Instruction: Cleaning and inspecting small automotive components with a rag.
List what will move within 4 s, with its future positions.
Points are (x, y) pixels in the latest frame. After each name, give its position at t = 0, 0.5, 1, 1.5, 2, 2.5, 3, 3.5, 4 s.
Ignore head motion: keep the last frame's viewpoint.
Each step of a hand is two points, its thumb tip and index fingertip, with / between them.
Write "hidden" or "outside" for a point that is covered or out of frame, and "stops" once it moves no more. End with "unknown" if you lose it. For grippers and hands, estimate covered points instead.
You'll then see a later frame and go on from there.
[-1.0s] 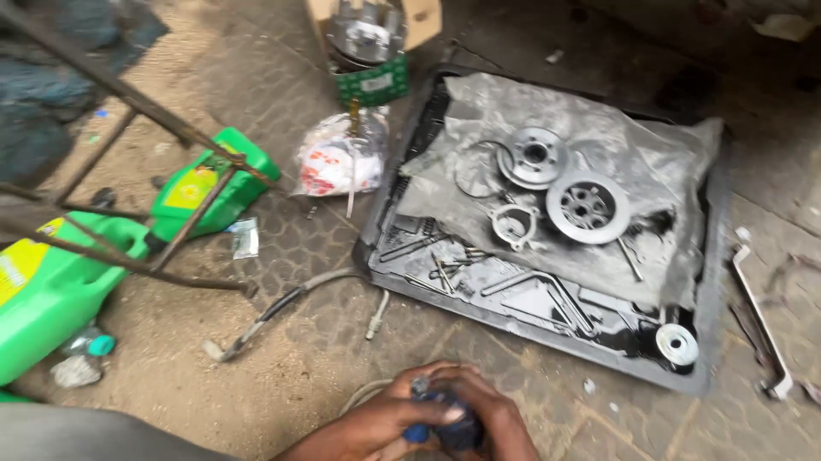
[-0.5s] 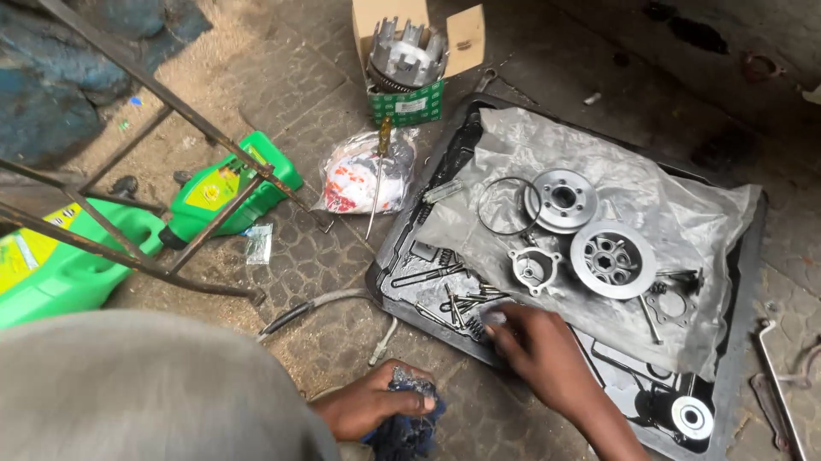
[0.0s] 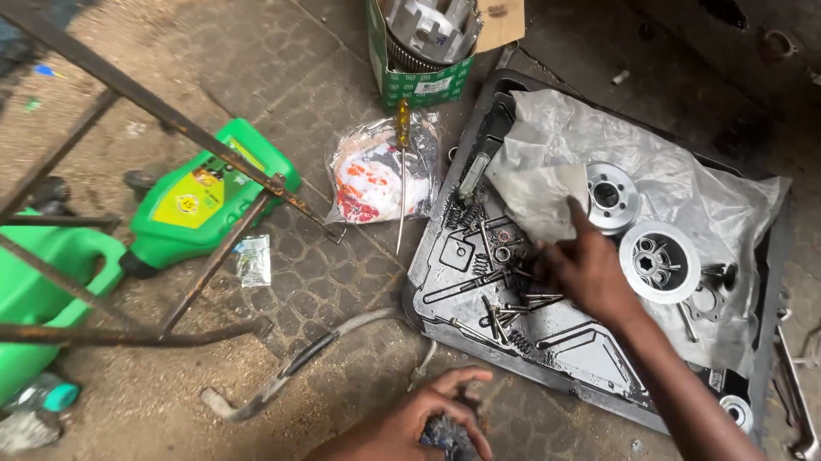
blue and grey rag: (449, 438) (451, 398) (463, 379) (527, 454) (565, 452) (522, 436) (527, 434) (535, 455) outside
small metal bushing: (503, 254) (504, 248) (507, 356) (531, 441) (585, 455) (544, 417) (551, 423) (558, 436) (717, 317)
translucent plastic sheet: (635, 211) (620, 199) (612, 218) stops
left hand: outside/(475, 443) (464, 422)/(480, 387) (473, 371)/(486, 328) (569, 443)/(546, 434) outside/(596, 423) (541, 413)/(536, 394) (538, 427)/(534, 375) (565, 442)/(556, 407) outside/(521, 434)
right hand: (537, 242)/(572, 193) (505, 258)/(504, 240) (534, 357)/(513, 338) (539, 453)/(526, 423) (568, 458)/(604, 406) (539, 437)/(545, 414) (528, 434)/(546, 420) (551, 439)/(532, 424) (701, 318)/(716, 298)

